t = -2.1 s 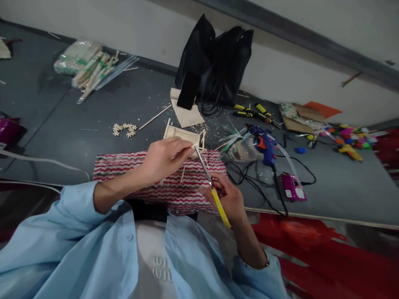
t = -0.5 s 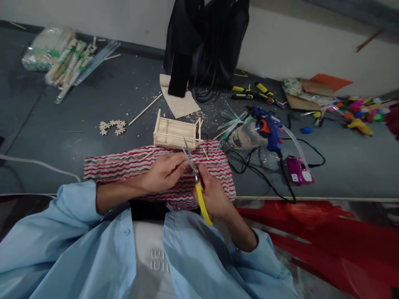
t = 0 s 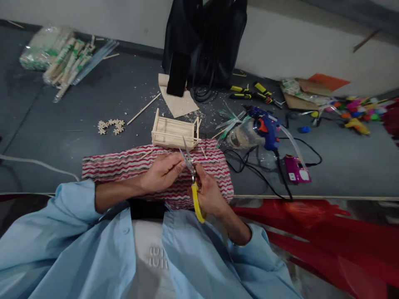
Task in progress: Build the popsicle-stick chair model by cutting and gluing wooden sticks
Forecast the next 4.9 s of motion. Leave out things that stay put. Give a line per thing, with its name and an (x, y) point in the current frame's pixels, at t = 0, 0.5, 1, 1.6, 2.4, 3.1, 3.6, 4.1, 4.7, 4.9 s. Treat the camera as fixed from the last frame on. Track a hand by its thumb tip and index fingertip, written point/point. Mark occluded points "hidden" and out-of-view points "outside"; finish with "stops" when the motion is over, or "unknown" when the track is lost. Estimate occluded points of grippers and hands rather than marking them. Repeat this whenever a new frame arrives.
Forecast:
scissors with yellow and red handles: (194, 180) (196, 180) (200, 177) (195, 176) (201, 172) (201, 173) (201, 173) (211, 172) (203, 174) (203, 174)
left hand: (188, 162)/(184, 172) (190, 160)/(185, 172) (190, 164)/(190, 168) (187, 166)/(190, 169) (187, 161)/(191, 161) stops
right hand: (193, 188)/(189, 178) (193, 187)/(185, 174) (195, 180)/(201, 166) (194, 184)/(198, 180) (199, 177)/(205, 174) (201, 178)/(205, 174) (202, 180)/(205, 175) (206, 177)/(210, 176) (204, 180)/(208, 177) (203, 179)/(207, 175)

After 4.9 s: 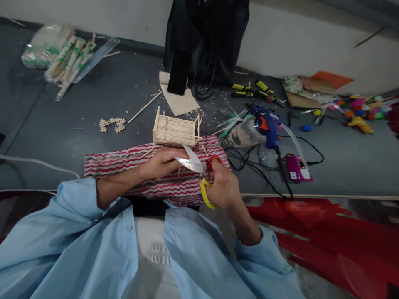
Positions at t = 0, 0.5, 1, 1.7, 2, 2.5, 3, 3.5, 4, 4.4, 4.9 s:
scissors with yellow and red handles: (204, 172) (204, 173) (197, 174) (183, 173) (196, 167) (198, 166) (194, 162) (194, 161) (207, 164) (211, 172) (206, 172)
short wooden stick piece: hidden hidden (182, 147) (182, 145) (182, 145) (183, 144) (183, 148) (184, 149) (184, 145) (186, 149) (188, 154)
short wooden stick piece: (179, 171) (179, 171) (179, 171) (184, 171) (187, 170) (179, 157) (179, 160) (178, 160) (177, 156) (179, 161) (182, 158)
left hand: (185, 162)/(190, 162) (188, 163)/(190, 164) (184, 151)/(183, 154) (184, 166)/(188, 165) (189, 172)/(189, 174) (186, 149)/(185, 152) (189, 153)/(184, 156) (190, 154)/(187, 156) (190, 154)/(187, 160) (189, 157)/(188, 163) (189, 160)/(186, 165)
right hand: (204, 178)/(207, 173) (204, 178)/(207, 176) (198, 178)/(198, 178) (184, 177)/(185, 175) (194, 168)/(198, 173) (188, 164)/(196, 166) (186, 161)/(194, 165) (184, 161)/(193, 164) (192, 165)/(197, 166) (201, 174)/(206, 176) (196, 175)/(205, 178)

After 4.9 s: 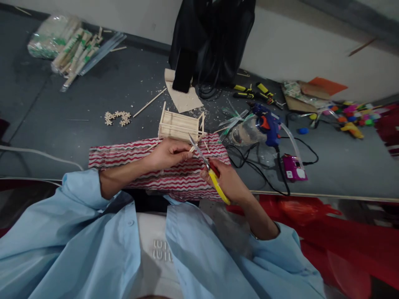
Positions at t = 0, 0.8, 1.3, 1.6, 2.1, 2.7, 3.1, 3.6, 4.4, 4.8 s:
scissors with yellow and red handles: (209, 168) (206, 168) (206, 169) (206, 172) (207, 174) (219, 165) (225, 161) (222, 163) (229, 161) (229, 161)
short wooden stick piece: (193, 149) hidden hidden (192, 159) (192, 159) (191, 148) (190, 150) (188, 153) (181, 155) (187, 151)
short wooden stick piece: (190, 150) hidden hidden hidden (190, 162) (189, 151) hidden hidden hidden hidden
left hand: (193, 154)/(190, 160) (179, 156)/(185, 156) (187, 159)/(189, 162) (195, 164)/(186, 171) (197, 164)/(187, 172) (196, 154)/(194, 157) (193, 155)/(191, 155) (189, 157)/(188, 157) (176, 156)/(177, 156) (162, 132)/(158, 123)
right hand: (200, 170)/(207, 173) (201, 172)/(208, 171) (206, 177)/(204, 171) (204, 178)/(203, 173) (205, 181)/(202, 176) (215, 170)/(215, 170) (218, 163)/(225, 166) (219, 165)/(226, 164) (182, 156)/(180, 154) (183, 151)/(181, 150)

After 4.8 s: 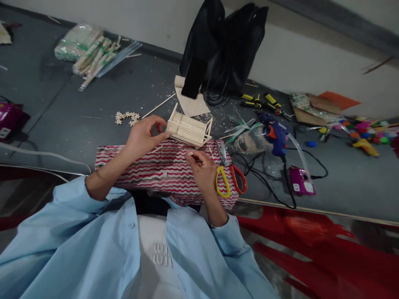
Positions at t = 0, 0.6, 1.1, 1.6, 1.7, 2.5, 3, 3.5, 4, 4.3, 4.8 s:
wooden stick chair model: (189, 130) (189, 130) (192, 124) (192, 123) (192, 123) (193, 122) (196, 118) stops
short wooden stick piece: (191, 154) (192, 139) (204, 119) (199, 117) (198, 118) stops
left hand: (168, 134)/(166, 126) (172, 131)/(170, 133) (178, 118)/(168, 128) (180, 118)/(168, 128) (180, 119)/(168, 129) (178, 120)/(170, 130) (180, 124)/(180, 126) (189, 128)/(188, 135) stops
right hand: (188, 154)/(185, 153) (189, 138)/(187, 138) (200, 117)/(197, 126) (195, 117)/(195, 126) (195, 119)/(194, 126) stops

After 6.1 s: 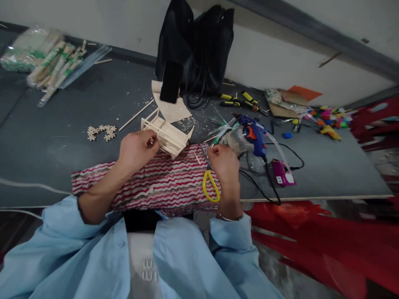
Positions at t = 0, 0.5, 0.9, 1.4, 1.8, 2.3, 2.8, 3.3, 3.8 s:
short wooden stick piece: hidden hidden hidden (206, 132) (205, 136) (215, 126) (200, 138) (201, 141) (191, 160)
long thin wooden stick: (213, 137) hidden hidden hidden hidden (201, 139) (189, 153) (189, 155) (185, 153)
left hand: (157, 141)/(156, 145) (155, 144)/(152, 150) (166, 149)/(162, 154) (177, 160)/(177, 164) (180, 166)/(177, 171) (180, 160)/(174, 166) (186, 165)/(179, 173) stops
right hand: (211, 147)/(209, 153) (192, 133)/(193, 138) (190, 133)/(191, 137) (205, 136)/(204, 142) (211, 139)/(207, 139) (209, 126)/(210, 134) (194, 137)/(198, 147) (196, 139)/(197, 146) (190, 166)/(194, 157)

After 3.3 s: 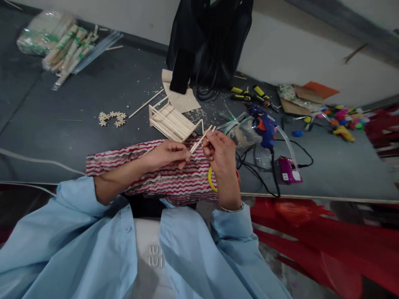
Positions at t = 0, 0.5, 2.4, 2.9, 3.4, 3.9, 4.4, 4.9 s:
scissors with yellow and red handles: (211, 177) (211, 177) hidden (220, 177) (216, 181) stops
short wooden stick piece: (213, 130) (200, 150) (206, 151) stops
short wooden stick piece: (193, 148) (191, 146) (194, 153) (195, 160) (195, 163) (194, 164) (193, 162) (194, 155)
long thin wooden stick: (199, 143) (196, 141) (205, 142) (208, 150) (208, 155) (208, 156) (208, 154) (209, 152)
left hand: (195, 154)/(187, 161) (193, 152)/(187, 160) (195, 161)/(188, 166) (194, 168)/(187, 170) (194, 171)/(184, 173) (194, 172)/(183, 173) (193, 169)/(183, 172) (193, 163)/(186, 167)
right hand: (207, 129)/(207, 136) (198, 156)/(202, 148) unknown

